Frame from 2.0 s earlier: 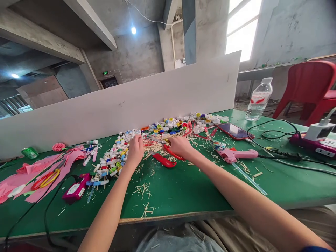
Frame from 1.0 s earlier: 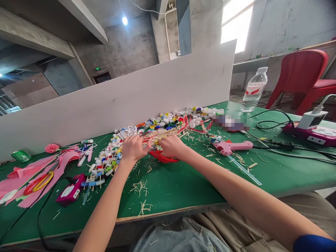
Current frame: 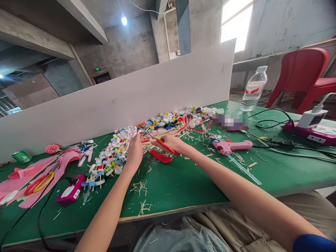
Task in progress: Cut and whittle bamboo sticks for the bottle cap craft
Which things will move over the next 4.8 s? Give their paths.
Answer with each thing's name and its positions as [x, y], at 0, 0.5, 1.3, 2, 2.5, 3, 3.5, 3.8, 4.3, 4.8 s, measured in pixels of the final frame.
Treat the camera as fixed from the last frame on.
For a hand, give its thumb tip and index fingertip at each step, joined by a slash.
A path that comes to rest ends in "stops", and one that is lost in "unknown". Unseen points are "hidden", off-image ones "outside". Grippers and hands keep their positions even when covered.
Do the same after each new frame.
left hand: [141, 138]/[144, 138] [145, 139]/[146, 143] [141, 136]/[140, 139] [143, 136]/[143, 145] [147, 139]/[146, 138] [144, 140]/[147, 141] [144, 138]/[147, 140] [139, 135]/[137, 131] [149, 138]/[144, 146] [148, 137]/[144, 148]
right hand: [151, 143]/[164, 147] [152, 141]/[167, 145] [159, 146]/[161, 143] [161, 149]/[162, 148] [153, 141]/[166, 146] [150, 142]/[163, 148] [152, 141]/[163, 146] [157, 143]/[164, 140] [158, 148]/[160, 145] [157, 150]/[161, 148]

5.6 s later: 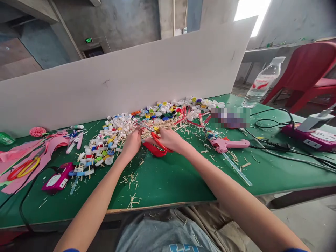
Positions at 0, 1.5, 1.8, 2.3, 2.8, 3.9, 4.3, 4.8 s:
scissors with red and yellow handles: [155, 135] [173, 135] stops
short bamboo stick: hidden [154, 135] [155, 137] [164, 141] [219, 141] [197, 142] stops
left hand: [141, 131]/[143, 132] [148, 139]/[153, 137] [149, 140]/[154, 138] [157, 143]/[163, 144] [142, 129]/[146, 128] [187, 133]/[189, 134] [155, 113]/[154, 113] [152, 107]/[152, 105]
right hand: [146, 140]/[158, 138] [158, 135]/[158, 139] [159, 136]/[158, 140] [167, 139]/[162, 143] [218, 136]/[216, 144] [200, 141]/[195, 142] [202, 143]/[197, 142] [201, 146]/[197, 144]

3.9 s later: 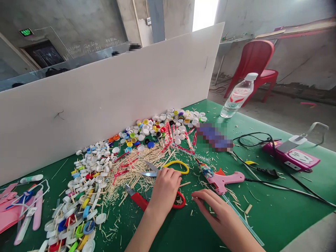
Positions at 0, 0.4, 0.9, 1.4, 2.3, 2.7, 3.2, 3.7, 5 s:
white bottle cap: hidden hidden hidden hidden [118, 226] [134, 232] [148, 237] [152, 236] [148, 236]
short bamboo stick: [194, 198] [194, 197] [193, 196] [190, 197] [179, 191] [176, 195] [163, 207] hidden hidden
left hand: [179, 177]/[181, 176] [135, 149]/[134, 147] [131, 134]/[130, 131] [138, 132]/[135, 129] [119, 229]/[120, 220] [133, 239]/[136, 223] [146, 243]/[149, 228] [150, 240]/[152, 225] [129, 246]/[131, 241]
right hand: [197, 199]/[191, 198] [199, 199]/[194, 196] [199, 202]/[193, 196] [198, 202]/[191, 197] [182, 193]/[180, 191] [178, 201]/[177, 197] [165, 212]/[162, 208] [193, 197]/[189, 194] [222, 181]/[223, 172]

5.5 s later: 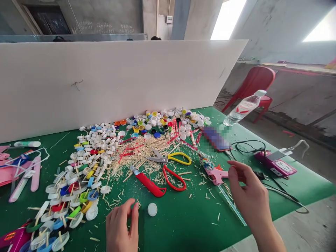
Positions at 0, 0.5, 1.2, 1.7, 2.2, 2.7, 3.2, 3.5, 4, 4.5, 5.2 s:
thin metal awl: hidden hidden hidden [154, 195] [147, 198] [149, 201] hidden hidden hidden hidden hidden
left hand: [137, 205]/[134, 200] [129, 211]/[127, 204] [123, 215]/[126, 207] [139, 209]/[143, 202] [147, 204]/[151, 199] [148, 205]/[154, 201] [142, 206]/[152, 201] [144, 207]/[151, 200] [144, 209]/[151, 200] [146, 208]/[154, 204] [147, 213]/[151, 203]
right hand: [229, 168]/[227, 164] [181, 152]/[177, 152] [162, 128]/[160, 125] [155, 188]/[151, 184] [149, 197]/[144, 195] [150, 201]/[145, 197] [123, 185]/[131, 192] [129, 195]/[133, 199] [138, 204]/[136, 209] unknown

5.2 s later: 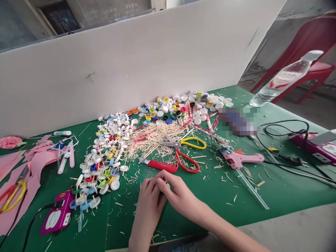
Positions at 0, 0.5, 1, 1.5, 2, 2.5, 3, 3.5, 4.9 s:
thin metal awl: hidden hidden [157, 138] [195, 128] hidden hidden hidden hidden hidden
right hand: [158, 178]/[157, 185] [160, 177]/[164, 188] [164, 139]/[163, 151] [199, 138]/[194, 135] [203, 162]/[202, 164] [170, 188]/[168, 191] [166, 194]/[163, 199] [165, 191]/[164, 196] [165, 179]/[170, 190]

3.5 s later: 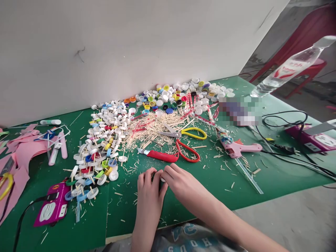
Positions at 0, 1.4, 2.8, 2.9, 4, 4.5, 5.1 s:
white bottle cap: [163, 179] [166, 176] [166, 177] [166, 178] [164, 172] [180, 167] [194, 158]
short bamboo stick: hidden hidden hidden hidden [160, 174] [177, 167] [197, 158]
left hand: [162, 182]/[162, 174] [169, 178]/[168, 173] [159, 177]/[162, 178] [159, 177]/[162, 179] [160, 169]/[165, 173] [179, 171]/[178, 157] [188, 165]/[186, 151]
right hand: [167, 181]/[166, 185] [167, 169]/[172, 179] [166, 172]/[170, 177] [166, 172]/[170, 178] [171, 172]/[168, 174] [186, 162]/[177, 162] [195, 153]/[188, 157]

